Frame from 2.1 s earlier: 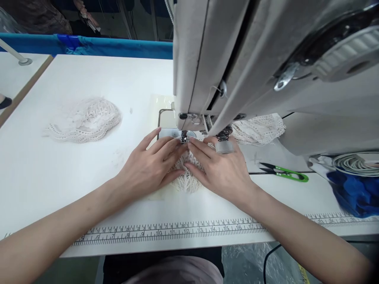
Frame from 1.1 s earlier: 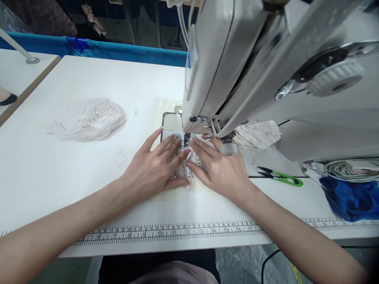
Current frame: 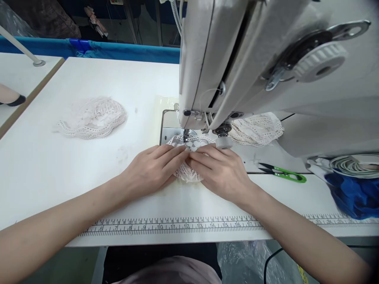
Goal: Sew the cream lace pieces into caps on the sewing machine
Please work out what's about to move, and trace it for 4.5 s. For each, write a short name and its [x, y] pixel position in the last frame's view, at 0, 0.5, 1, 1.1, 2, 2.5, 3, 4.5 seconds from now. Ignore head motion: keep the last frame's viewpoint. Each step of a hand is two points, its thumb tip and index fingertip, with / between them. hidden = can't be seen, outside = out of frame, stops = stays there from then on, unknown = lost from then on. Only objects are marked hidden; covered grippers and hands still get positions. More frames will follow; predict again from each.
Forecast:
cream lace cap piece: [189, 156] [188, 158] [187, 153] [187, 152] [186, 148] [184, 139] [183, 135] [169, 185]
right hand: [199, 161]/[188, 162] [199, 163]/[188, 167] [198, 159]/[189, 162] [199, 158]/[189, 160] [197, 156]/[188, 154] [197, 155]/[188, 152] [200, 154]/[188, 152] [205, 152]/[189, 149]

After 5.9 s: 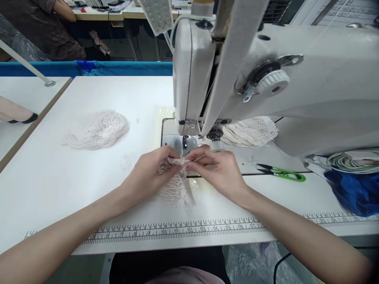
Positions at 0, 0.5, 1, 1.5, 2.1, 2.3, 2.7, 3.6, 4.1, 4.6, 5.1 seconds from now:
cream lace cap piece: [176, 178] [174, 183] [173, 184] [175, 187] [180, 191] [179, 190] [178, 190] [180, 200] [178, 184] [176, 178] [177, 182]
left hand: [180, 165]/[179, 161] [176, 163]/[172, 165] [180, 164]/[173, 166] [180, 171]/[176, 173] [176, 176]/[188, 170] [176, 176]/[184, 171] [179, 177]/[181, 174] [183, 183]/[181, 187] [182, 170]/[178, 156] [179, 169]/[172, 157] [188, 182]/[190, 165]
right hand: [187, 164]/[187, 161] [190, 164]/[185, 166] [193, 165]/[182, 166] [189, 171]/[184, 172] [196, 183]/[187, 190] [194, 183]/[189, 189] [191, 177]/[185, 186] [195, 190]/[191, 194] [188, 160]/[187, 164] [187, 156]/[187, 160] [189, 151]/[191, 156]

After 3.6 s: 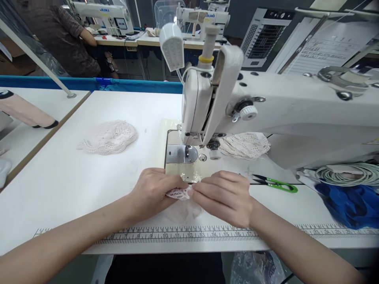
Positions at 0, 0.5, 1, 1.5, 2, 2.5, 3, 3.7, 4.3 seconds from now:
cream lace cap piece: [183, 200] [180, 188] [179, 183] [179, 187] [180, 183] [181, 176] [179, 175] [178, 158] [180, 163]
left hand: [186, 186]/[184, 189] [184, 177]/[181, 163] [182, 175]/[176, 163] [190, 187]/[192, 171] [191, 181]/[192, 163] [190, 176]/[193, 159] [191, 176]/[192, 158] [185, 188]/[186, 175] [172, 158]/[180, 162]
right hand: [197, 191]/[193, 195] [190, 167]/[189, 171] [189, 163]/[189, 167] [191, 159]/[192, 163] [201, 167]/[193, 163] [202, 164]/[195, 163] [203, 164]/[195, 161] [197, 168]/[189, 165] [188, 169]/[186, 168]

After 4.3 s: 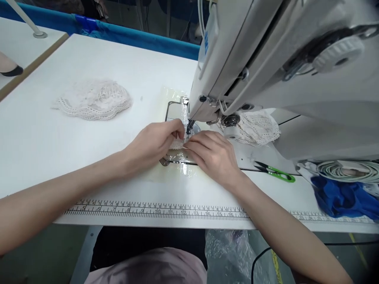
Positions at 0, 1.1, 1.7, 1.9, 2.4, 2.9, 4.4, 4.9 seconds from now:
cream lace cap piece: [180, 140] [188, 132] [184, 136] [182, 135] [182, 134] [178, 128] [175, 120] [174, 120]
left hand: [172, 133]/[181, 139] [190, 143]/[191, 140] [181, 149]/[190, 146] [177, 149]/[192, 145] [176, 147]/[191, 143] [180, 145]/[192, 139] [183, 149]/[190, 135] [183, 150]/[191, 135]
right hand: [189, 147]/[186, 147] [198, 133]/[194, 135] [198, 149]/[192, 151] [198, 152]/[191, 153] [197, 152]/[190, 152] [202, 146]/[190, 142] [204, 141]/[193, 136] [205, 142]/[194, 135]

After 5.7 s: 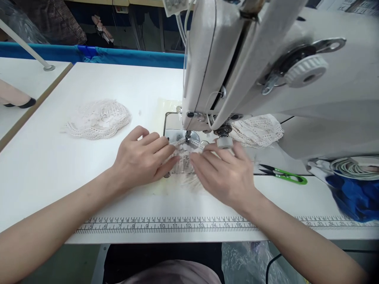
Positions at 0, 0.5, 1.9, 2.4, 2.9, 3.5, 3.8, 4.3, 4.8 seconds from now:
cream lace cap piece: [188, 158] [190, 156] [198, 143] [198, 141] [199, 142] [197, 139] [198, 139] [200, 138] [199, 141]
left hand: [176, 154]/[175, 150] [176, 153]/[189, 151] [181, 160]/[189, 157] [181, 157]/[187, 154] [177, 156]/[187, 152] [172, 149]/[185, 146] [173, 150]/[185, 146] [174, 147]/[185, 143] [174, 144]/[185, 139]
right hand: [196, 159]/[191, 160] [197, 156]/[193, 147] [195, 162]/[193, 160] [193, 162]/[193, 157] [193, 161]/[193, 157] [194, 158]/[191, 151] [194, 159]/[191, 153] [193, 156]/[190, 148] [195, 154]/[190, 146]

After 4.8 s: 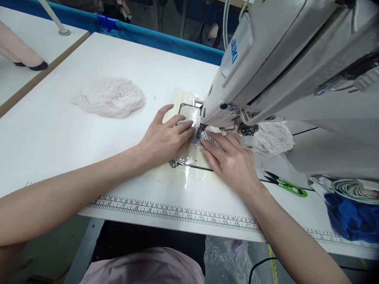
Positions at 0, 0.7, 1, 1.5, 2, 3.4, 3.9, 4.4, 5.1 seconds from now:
cream lace cap piece: [212, 137] [208, 161] [184, 156] [154, 175] [109, 161] [115, 93] [120, 95] [127, 97] [127, 97]
left hand: [187, 135]/[197, 133] [196, 151]/[200, 152] [190, 148]/[198, 137] [118, 215]/[157, 196] [83, 173]/[102, 160] [109, 67]/[115, 69] unknown
right hand: [205, 149]/[202, 140] [206, 163]/[205, 152] [199, 168]/[193, 157] [168, 150]/[148, 157] [118, 155]/[108, 156] [138, 103]/[129, 96] [163, 155]/[153, 155] [276, 129]/[274, 127] [283, 122]/[277, 122]

